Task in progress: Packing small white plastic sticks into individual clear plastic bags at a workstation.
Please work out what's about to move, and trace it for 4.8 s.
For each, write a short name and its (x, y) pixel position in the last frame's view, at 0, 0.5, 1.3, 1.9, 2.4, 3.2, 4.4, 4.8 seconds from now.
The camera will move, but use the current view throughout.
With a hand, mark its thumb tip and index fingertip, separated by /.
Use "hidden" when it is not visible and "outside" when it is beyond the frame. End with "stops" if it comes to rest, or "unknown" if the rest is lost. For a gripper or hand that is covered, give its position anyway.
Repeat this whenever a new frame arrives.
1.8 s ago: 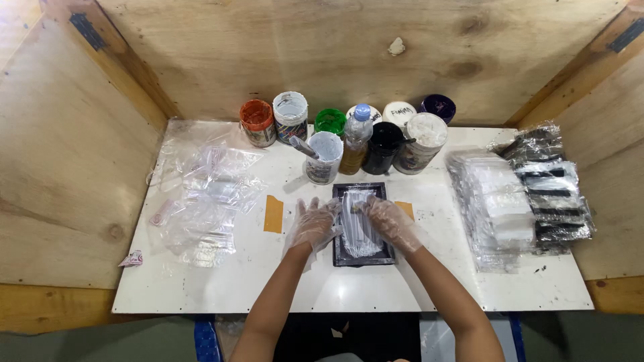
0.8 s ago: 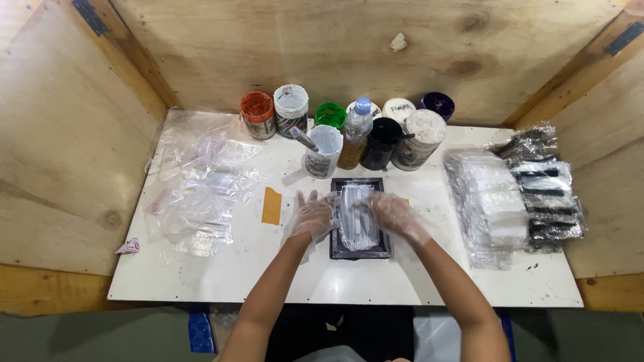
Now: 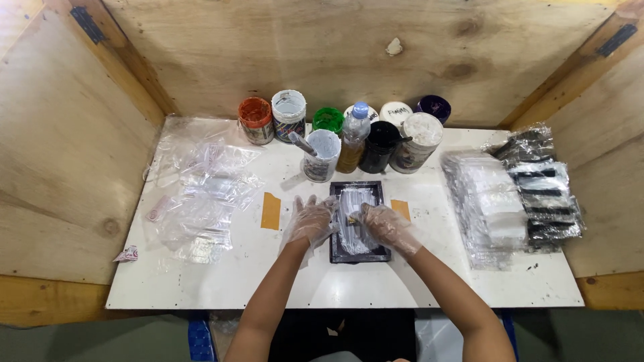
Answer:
small tan squeegee: (353, 218) (362, 247) (355, 214) (362, 245) (363, 199) (369, 246) (356, 183) (356, 183)
right hand: (368, 224)/(376, 219) (380, 249)/(373, 252) (369, 223)/(379, 227) (369, 238)/(368, 233) (378, 203)/(374, 202) (375, 249)/(374, 249) (385, 170)/(394, 179) (401, 220)/(401, 208)

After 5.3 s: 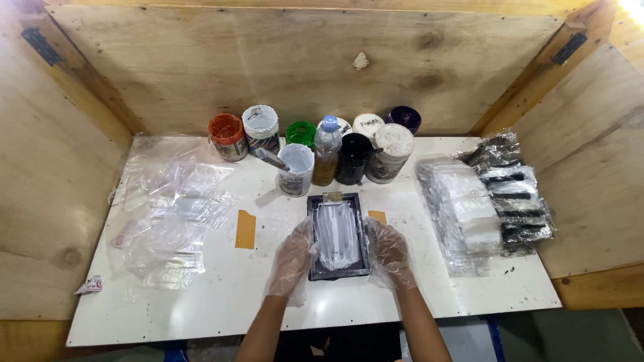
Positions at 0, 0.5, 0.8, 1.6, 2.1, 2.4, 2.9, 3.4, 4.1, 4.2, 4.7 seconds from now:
black screen-printing frame: (337, 234) (335, 234) (334, 233) (302, 239) stops
small tan squeegee: (332, 197) (332, 197) (329, 193) (301, 198) (302, 197) (302, 197) (302, 197) (299, 202) (306, 223) (307, 231) (310, 264)
left hand: (319, 243)/(310, 220) (317, 247)/(305, 234) (318, 245)/(305, 233) (284, 247)/(273, 234) (287, 246)/(275, 235) (287, 244)/(273, 233) (283, 244)/(276, 234) (285, 251)/(283, 224) (280, 250)/(278, 229) (282, 250)/(280, 228) (286, 250)/(283, 230)
right hand: (376, 227)/(369, 230) (372, 225)/(369, 228) (370, 224)/(370, 228) (366, 226)/(372, 231) (362, 226)/(372, 232) (361, 227)/(372, 234) (359, 235)/(373, 229) (312, 200)/(317, 204) (299, 222)/(312, 228) (303, 230)/(317, 236) (310, 260)/(324, 267)

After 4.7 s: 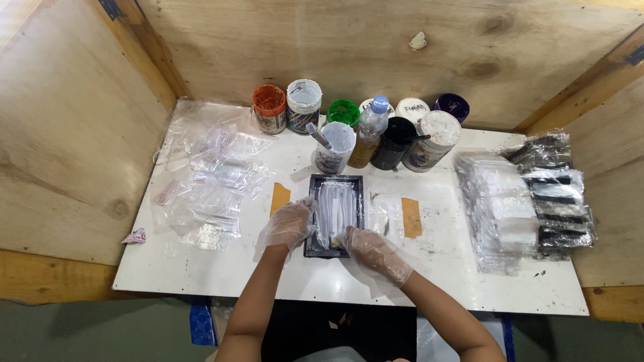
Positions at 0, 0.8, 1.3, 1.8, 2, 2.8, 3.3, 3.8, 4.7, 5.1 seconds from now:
black screen-printing frame: (335, 215) (335, 215) (335, 215) (336, 215) (335, 214) (333, 214) (322, 210) (286, 208) (310, 212) (308, 213)
small tan squeegee: (338, 241) (335, 177) (335, 177) (337, 177) (337, 177) (335, 175) (321, 169) (289, 167) (313, 173) (311, 174)
left hand: (315, 225)/(313, 205) (305, 227)/(303, 205) (311, 225)/(305, 203) (304, 219)/(305, 214) (300, 223)/(302, 221) (315, 215)/(304, 208) (302, 221)/(292, 213) (264, 226)/(256, 211) (289, 213)/(287, 214) (276, 216)/(277, 226)
right hand: (339, 237)/(352, 245) (335, 175)/(338, 171) (348, 176)/(348, 165) (424, 207)/(430, 191) (417, 209)/(419, 209) (396, 208)/(405, 220) (393, 207)/(402, 223) (391, 203)/(402, 221) (411, 207)/(419, 208) (325, 190)/(329, 183)

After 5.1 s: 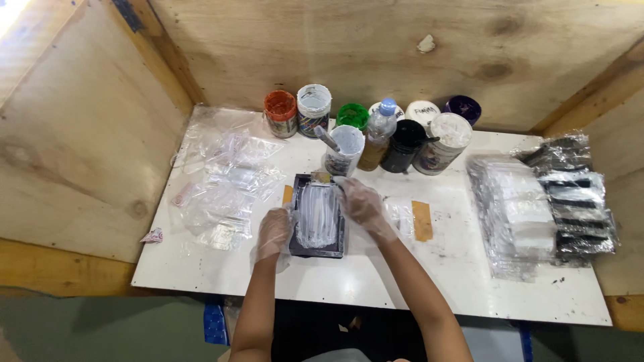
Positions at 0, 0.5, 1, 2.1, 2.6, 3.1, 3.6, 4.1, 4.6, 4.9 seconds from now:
small tan squeegee: (321, 177) (322, 187) (318, 228) (318, 207) (320, 238) (322, 177) stops
left hand: (287, 218)/(287, 227) (290, 218)/(290, 220) (291, 216)/(291, 220) (289, 214)/(290, 217) (289, 215)/(290, 217) (289, 213)/(290, 217) (290, 214)/(291, 217) (288, 215)/(289, 219) (291, 214)/(292, 219) (290, 213)/(288, 213)
right hand: (334, 193)/(338, 185) (326, 184)/(332, 184) (317, 223)/(329, 235) (320, 199)/(326, 208) (327, 239)/(328, 239) (324, 182)/(323, 175) (327, 178)/(330, 174) (386, 191)/(387, 191) (420, 204)/(415, 199) (414, 210)/(418, 208)

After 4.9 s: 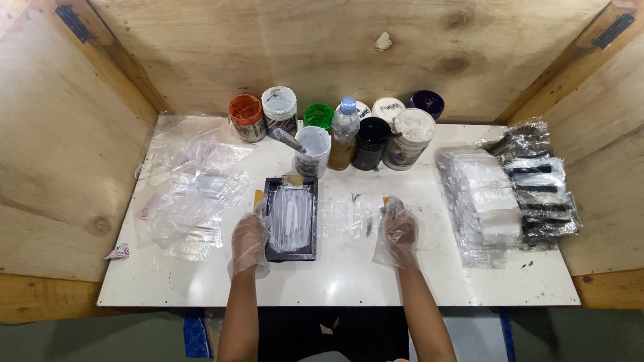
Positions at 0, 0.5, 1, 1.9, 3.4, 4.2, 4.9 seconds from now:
black screen-printing frame: (291, 218) (291, 218) (266, 218) (244, 227) (238, 228) stops
small tan squeegee: (293, 180) (293, 180) (263, 177) (242, 188) stops
clear plastic strip with white stripes: (343, 216) (343, 216) (343, 216) (343, 216) (348, 217) (352, 212) (357, 196)
left hand: (263, 219)/(261, 220) (270, 223)/(262, 224) (249, 228)/(239, 234) (215, 227)/(212, 234) (292, 202)/(286, 203) (292, 199)/(290, 200) (311, 177)/(299, 174)
right hand: (388, 208)/(392, 205) (383, 213)/(389, 207) (383, 212)/(388, 205) (386, 207)/(389, 199) (409, 200)/(406, 198) (409, 200)/(408, 199) (416, 201)/(418, 196)

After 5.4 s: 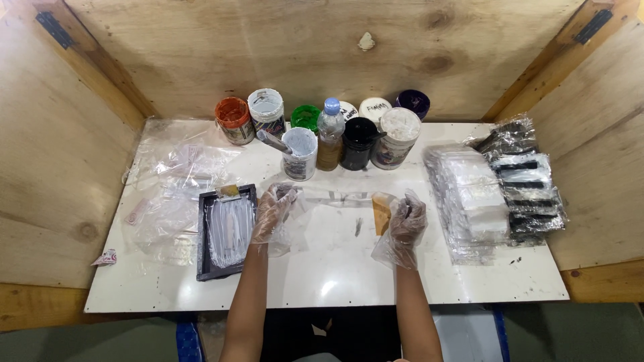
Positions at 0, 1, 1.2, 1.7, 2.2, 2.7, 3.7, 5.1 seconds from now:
clear plastic strip with white stripes: (344, 199) (375, 203) (401, 202) (480, 182) (479, 186) (477, 190) (473, 188) hidden
left hand: (299, 189)/(294, 187) (332, 183)/(330, 180) (375, 173)/(371, 171) (453, 130)/(448, 133) (480, 116)/(467, 124) (481, 112)/(468, 109) (441, 167)/(441, 156) (199, 243)/(186, 248)
right hand: (405, 197)/(407, 195) (448, 221)/(443, 209) (457, 227)/(450, 219) (521, 229)/(533, 232) (508, 238)/(518, 243) (503, 238)/(513, 244) (478, 224)/(503, 228) (459, 203)/(467, 200)

